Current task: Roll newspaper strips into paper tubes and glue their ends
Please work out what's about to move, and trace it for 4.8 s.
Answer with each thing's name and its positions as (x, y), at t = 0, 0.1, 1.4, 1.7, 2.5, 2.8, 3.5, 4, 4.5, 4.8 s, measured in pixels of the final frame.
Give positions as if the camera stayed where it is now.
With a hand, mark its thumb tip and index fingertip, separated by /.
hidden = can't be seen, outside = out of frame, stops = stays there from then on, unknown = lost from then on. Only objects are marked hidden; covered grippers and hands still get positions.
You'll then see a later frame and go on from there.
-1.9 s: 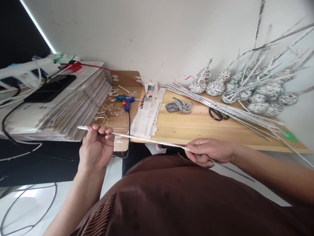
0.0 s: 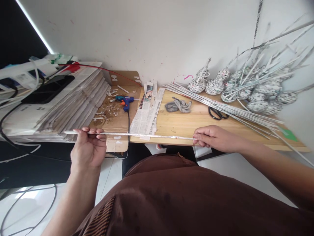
rolled newspaper tube: (155, 136) (155, 134) (162, 138) (163, 140) (168, 146) (170, 150) (166, 150) (158, 145) (158, 145) (159, 147)
left hand: (73, 128)/(86, 131) (73, 128)/(86, 131) (85, 127)/(95, 132) (87, 127)/(96, 131) (94, 126)/(103, 132) (101, 127)/(108, 132) (111, 127)/(118, 131) (115, 128)/(122, 132) stops
right hand: (193, 137)/(195, 143) (193, 140)/(196, 142) (173, 139)/(177, 142) (169, 141)/(172, 147) (158, 140)/(163, 152) (150, 140)/(157, 153) (141, 143)/(146, 148) (140, 142)/(145, 146) stops

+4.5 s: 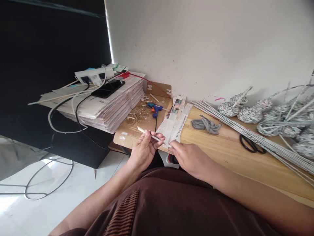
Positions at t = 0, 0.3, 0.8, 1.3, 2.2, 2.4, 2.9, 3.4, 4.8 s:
rolled newspaper tube: (186, 159) (187, 162) (187, 163) (187, 165) (178, 147) (175, 146) (173, 147) (172, 148) (160, 148)
blue hot glue gun: (156, 109) (156, 109) (156, 109) (156, 109) (156, 109) (156, 109) (156, 109) (156, 109) (155, 93)
left hand: (150, 130)/(155, 135) (150, 131)/(155, 136) (153, 132)/(157, 137) (154, 134)/(159, 138) (142, 129)/(144, 129) (146, 129)/(147, 129) (149, 131)/(151, 131) (147, 131)/(144, 131) (139, 127)/(139, 127)
right hand: (170, 149)/(172, 154) (169, 148)/(171, 155) (163, 146)/(167, 154) (164, 145)/(167, 156) (174, 146)/(179, 151) (160, 136)/(161, 134) (140, 132)/(143, 130) (142, 127)/(145, 129) (153, 104)/(155, 102)

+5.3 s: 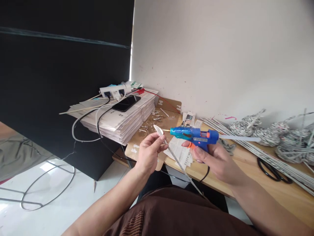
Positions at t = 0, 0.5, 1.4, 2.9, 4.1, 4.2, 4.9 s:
rolled newspaper tube: (181, 167) (189, 171) (189, 171) (171, 169) (169, 169) (169, 170) (176, 168)
blue hot glue gun: (196, 136) (198, 145) (195, 146) (165, 118) (162, 121) (162, 121) (162, 125)
left hand: (164, 137)/(163, 136) (172, 139)/(169, 137) (171, 140)/(167, 137) (151, 145)/(150, 144) (149, 147)/(147, 147) (148, 147)/(147, 147) (158, 141)/(157, 139)
right hand: (193, 147)/(184, 143) (194, 157)/(186, 144) (191, 157)/(184, 142) (165, 117)/(168, 124) (162, 121)/(167, 126) (161, 121)/(167, 126) (162, 150)/(166, 152)

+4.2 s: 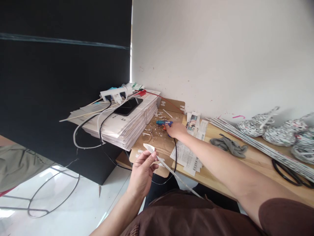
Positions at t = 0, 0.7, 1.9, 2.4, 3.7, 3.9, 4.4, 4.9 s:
rolled newspaper tube: (179, 178) (187, 177) (242, 186) (244, 186) (224, 174) (216, 167) (208, 153) (209, 156)
left hand: (155, 154)/(153, 153) (165, 147)/(163, 145) (196, 155)/(191, 153) (196, 158)/(191, 153) (162, 164)/(160, 161) (157, 159)/(157, 158) (150, 154)/(151, 154) (150, 156)/(151, 157)
right hand: (166, 124)/(171, 128) (171, 157)/(174, 159) (211, 166)/(211, 173) (202, 163)/(195, 163) (174, 164)/(166, 164) (168, 160)/(162, 159) (164, 154)/(161, 155) (166, 158)/(160, 155)

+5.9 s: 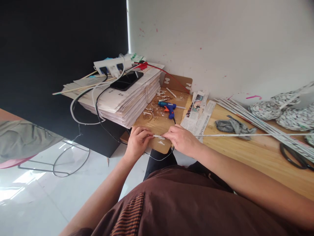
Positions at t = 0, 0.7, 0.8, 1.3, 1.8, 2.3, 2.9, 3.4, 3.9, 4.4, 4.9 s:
rolled newspaper tube: (216, 136) (214, 138) (215, 140) (221, 148) (259, 170) (275, 182) (270, 189) (264, 187) (261, 184) (264, 181) (262, 185)
left hand: (152, 135)/(153, 135) (152, 137)/(153, 137) (152, 136)/(153, 136) (151, 135)/(150, 136) (178, 136)/(177, 135) (178, 130)/(177, 130) (187, 138)/(180, 130) (181, 136)/(178, 134) (181, 139)/(179, 139) (184, 140)/(180, 137) (188, 141)/(184, 139)
right hand: (169, 137)/(162, 137) (171, 140)/(160, 139) (170, 139)/(161, 138) (171, 141)/(162, 140) (196, 145)/(190, 143) (208, 149)/(204, 146) (207, 149)/(204, 147) (207, 151)/(203, 148) (206, 152)/(202, 149) (208, 151)/(205, 149) (205, 152)/(202, 150)

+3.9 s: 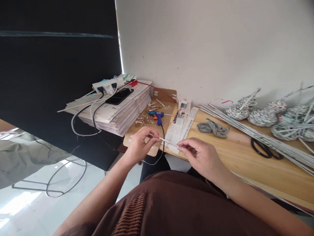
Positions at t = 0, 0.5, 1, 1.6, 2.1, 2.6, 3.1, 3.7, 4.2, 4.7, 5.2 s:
rolled newspaper tube: (217, 166) (219, 164) (219, 167) (220, 167) (213, 172) (208, 172) (203, 155) (193, 143) (188, 142) (189, 141) (183, 142)
left hand: (160, 139)/(159, 139) (163, 140)/(161, 138) (166, 140)/(164, 140) (166, 140)/(165, 142) (169, 142)/(167, 145) (164, 137)/(163, 138) (172, 129)/(177, 132) (185, 131)/(188, 132) (195, 140)/(195, 140) (195, 140)/(195, 141) (194, 145)/(190, 143)
right hand: (182, 148)/(178, 146) (182, 147)/(180, 145) (181, 149)/(179, 146) (181, 148)/(179, 146) (177, 150)/(177, 149) (177, 153)/(176, 152) (201, 157)/(198, 155) (209, 157)/(205, 158) (208, 155)/(204, 157) (212, 157)/(206, 156) (204, 156)/(202, 160)

